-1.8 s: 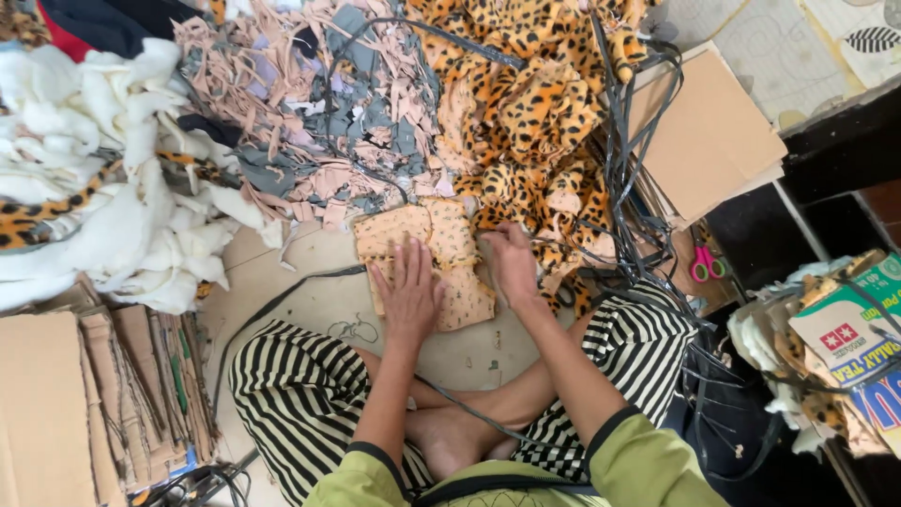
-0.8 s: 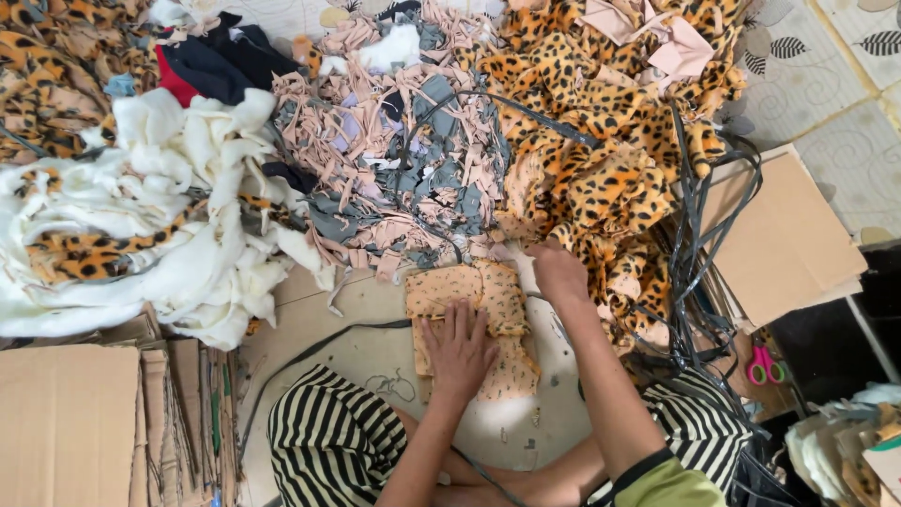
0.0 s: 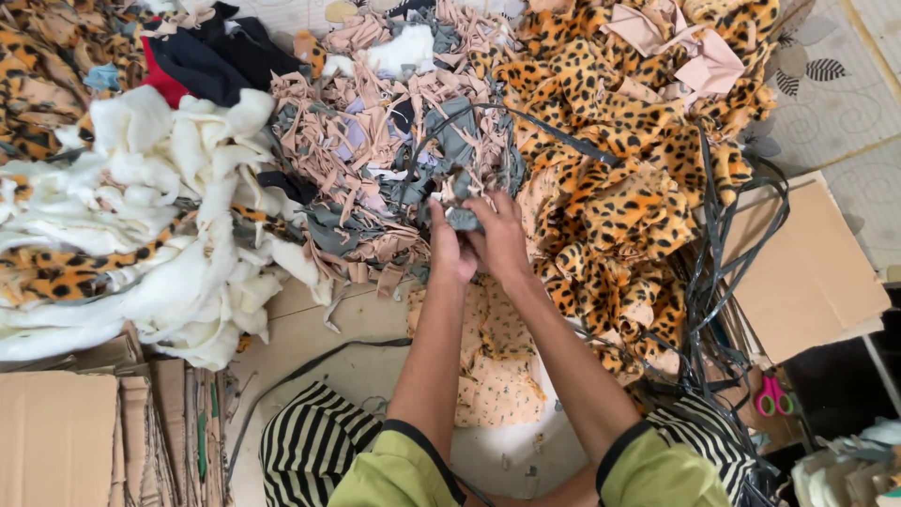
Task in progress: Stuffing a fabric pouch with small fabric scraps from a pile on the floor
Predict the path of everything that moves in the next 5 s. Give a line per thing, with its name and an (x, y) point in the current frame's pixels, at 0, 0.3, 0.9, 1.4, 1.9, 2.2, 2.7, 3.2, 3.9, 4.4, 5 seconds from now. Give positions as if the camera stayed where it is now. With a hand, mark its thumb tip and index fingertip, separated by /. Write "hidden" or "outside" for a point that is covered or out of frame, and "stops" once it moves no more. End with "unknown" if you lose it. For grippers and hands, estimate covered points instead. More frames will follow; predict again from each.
bunch of mostly grey fabric scraps: (459, 201) (473, 245) (501, 368) (485, 383) (486, 401) (484, 393) (489, 329) (485, 354) (498, 369) (476, 344) (476, 344)
small beige fabric scrap: hidden hidden hidden (463, 358) (464, 346) (463, 324) (398, 275) (331, 279) stops
left hand: (432, 194)/(459, 204) (431, 214)/(480, 221) (481, 353)/(482, 326) (453, 360)/(458, 334) (451, 350)/(460, 332) (444, 347)/(465, 329) (490, 370)/(477, 334) (464, 349)/(450, 321) (479, 371)/(463, 328) (519, 364)/(510, 319) (509, 361)/(506, 318)
right hand: (468, 229)/(464, 205) (476, 274)/(474, 252) (503, 374)/(528, 324) (498, 372)/(488, 344) (481, 367)/(472, 343) (474, 354)/(473, 333) (395, 313)/(407, 308) (494, 362)/(507, 310) (489, 344)/(485, 318) (477, 270)/(472, 258) (412, 291)/(407, 264)

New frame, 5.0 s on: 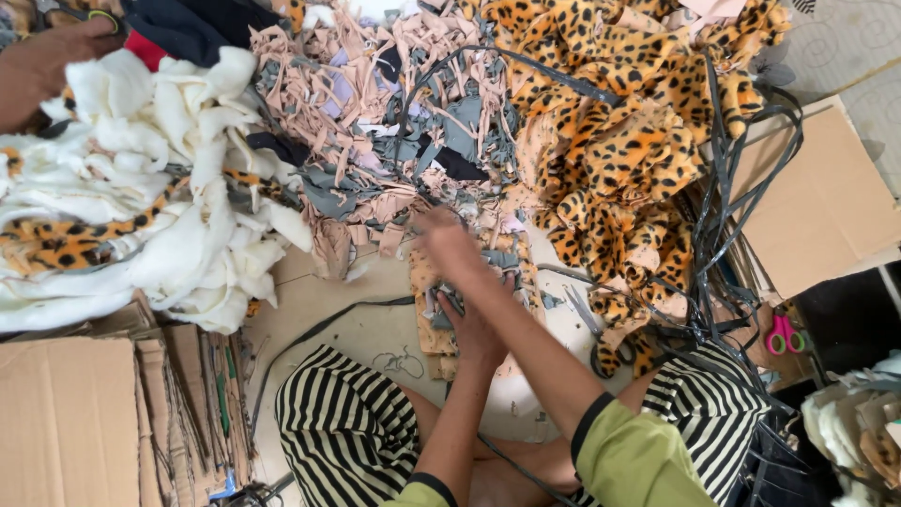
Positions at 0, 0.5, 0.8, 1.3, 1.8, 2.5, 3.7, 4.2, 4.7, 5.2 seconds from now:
bunch of pink and mixed fabric scraps: hidden (454, 221) (465, 198) (479, 195) (492, 312) (479, 306) (481, 297) (484, 290) (464, 285) (464, 275)
left hand: (516, 319)/(511, 278) (498, 275)/(485, 270) (449, 229)/(423, 190) (464, 201)/(462, 181) (477, 352)/(484, 313) (459, 332)/(446, 315) (457, 287)/(450, 277) (471, 298)/(459, 286) (459, 304)/(434, 281) (456, 300)/(445, 275)
right hand: (414, 255)/(407, 228) (468, 210)/(471, 203) (483, 194)/(485, 180) (497, 195)/(492, 186) (507, 342)/(490, 297) (491, 291)/(480, 284) (497, 275)/(504, 262) (511, 303)/(514, 270) (479, 313)/(472, 290) (481, 300)/(472, 280)

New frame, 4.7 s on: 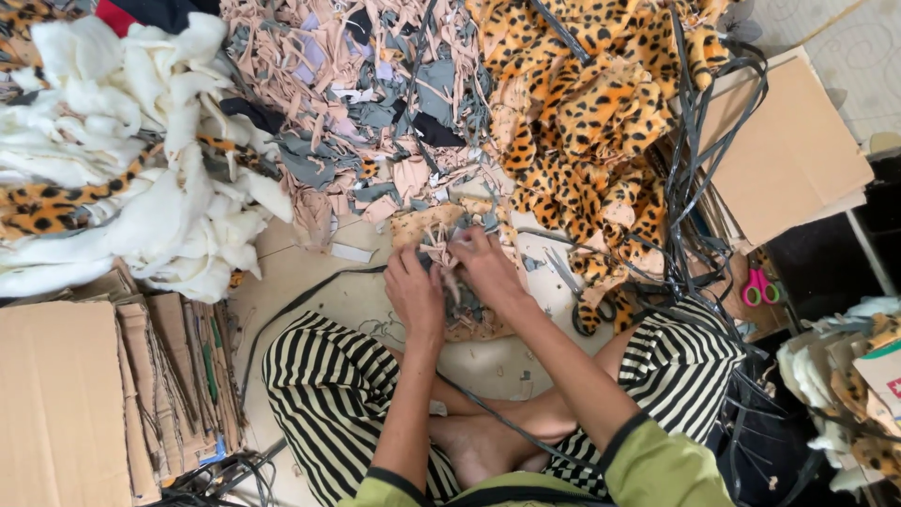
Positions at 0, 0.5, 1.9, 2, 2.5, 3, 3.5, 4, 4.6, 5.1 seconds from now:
bunch of pink and mixed fabric scraps: (445, 253) (445, 244) (456, 227) (456, 227) (456, 227) (456, 227) (448, 232) (460, 223) stops
bunch of grey and leopard-print scraps: hidden hidden hidden hidden hidden hidden hidden (468, 114) (471, 163) (460, 250)
left hand: (437, 267)/(411, 244) (435, 264)/(422, 239) (461, 326)/(452, 325) (471, 324)/(457, 326) (458, 267)/(446, 235) (461, 265)/(448, 233) (431, 249)/(414, 224) (423, 235)/(419, 222) (457, 148)/(494, 154) (435, 255)/(434, 243)
right hand: (458, 275)/(450, 252) (458, 260)/(448, 241) (484, 301)/(489, 295) (484, 299)/(491, 296) (457, 256)/(454, 224) (459, 254)/(459, 222) (471, 224)/(464, 215) (465, 132)/(470, 109) (476, 212)/(478, 208) (491, 246)/(489, 227)

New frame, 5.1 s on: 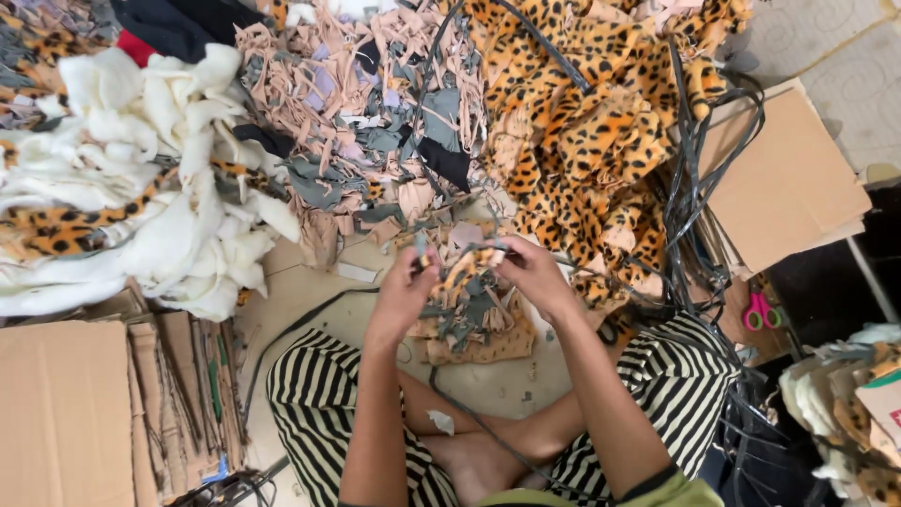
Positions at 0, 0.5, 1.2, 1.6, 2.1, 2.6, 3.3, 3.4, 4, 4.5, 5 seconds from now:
bunch of grey and leopard-print scraps: (462, 270) (437, 279) (456, 292) (469, 295) stops
bunch of pale pink fabric strips: hidden hidden hidden hidden hidden (412, 196) (405, 194) (404, 195) (461, 246) (478, 271) (506, 313)
left hand: (438, 272)/(437, 260) (447, 316)/(443, 310) (444, 290)/(442, 272) (461, 278)/(452, 245) (466, 275)/(452, 246) (465, 277)/(459, 245) (465, 276)/(461, 244) (465, 274)/(459, 241) (449, 272)/(442, 245) (451, 257)/(449, 249) (472, 301)/(470, 300)
right hand: (492, 264)/(491, 245) (451, 278)/(436, 266) (471, 314)/(461, 299) (461, 285)/(462, 252) (467, 254)/(470, 237) (462, 274)/(456, 251) (420, 206)/(400, 191) (416, 201)/(401, 191) (471, 262)/(467, 240) (498, 280)/(503, 277) (497, 322)/(507, 314)

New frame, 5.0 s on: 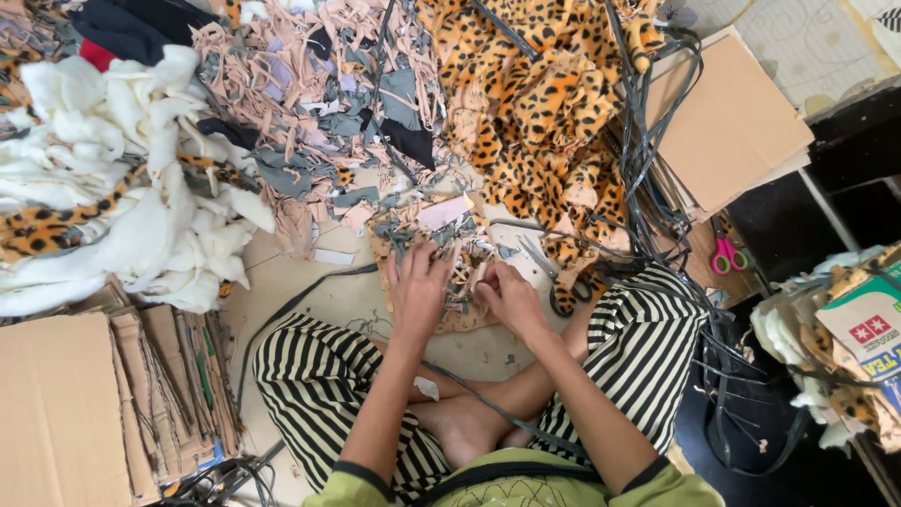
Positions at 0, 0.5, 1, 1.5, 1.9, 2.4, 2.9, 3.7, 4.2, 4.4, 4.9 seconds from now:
bunch of pale pink fabric strips: (479, 275) (460, 280) (468, 276) (476, 271) stops
long leopard-print fabric strip: hidden hidden hidden hidden hidden (521, 178) (525, 194) (465, 232) (439, 221) (428, 220) (436, 219)
left hand: (448, 271)/(445, 269) (454, 263)/(438, 230) (447, 261)/(432, 231) (446, 248)/(425, 223) (444, 247)/(429, 221) (474, 229)/(465, 207) (510, 189)/(519, 202) (395, 250)/(404, 225) (400, 230)/(396, 251) (391, 244)/(369, 236) (390, 250)/(391, 245)
right hand: (476, 290)/(486, 283) (467, 261)/(463, 251) (434, 256)/(432, 223) (444, 244)/(445, 214) (443, 242)/(438, 212) (537, 191)/(554, 164) (531, 211)/(536, 209) (522, 253)/(509, 209) (487, 199)/(489, 206) (473, 218)/(491, 207) (487, 202)/(484, 205)

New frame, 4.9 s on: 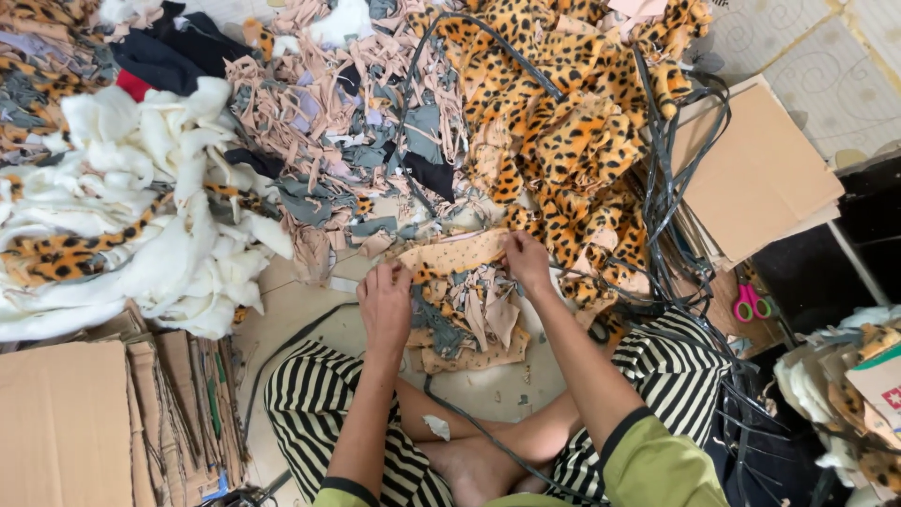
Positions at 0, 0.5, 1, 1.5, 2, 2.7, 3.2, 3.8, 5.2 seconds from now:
short leopard-print fabric strip: hidden hidden (509, 180) (502, 182) (489, 256) (472, 301) (472, 282) (460, 283) (460, 283)
left hand: (405, 283)/(407, 279) (425, 273)/(416, 258) (448, 288)/(421, 257) (480, 290)/(451, 254) (479, 253)/(461, 246) (451, 307)/(449, 310) (456, 289)/(434, 268) (460, 287)/(445, 258) (537, 237)/(545, 240)
right hand: (504, 238)/(501, 240) (427, 293)/(431, 258) (436, 290)/(432, 260) (497, 196)/(503, 179) (526, 260)/(517, 261) (503, 284)/(497, 275) (498, 263)/(502, 250) (460, 282)/(460, 249) (574, 262)/(583, 245)

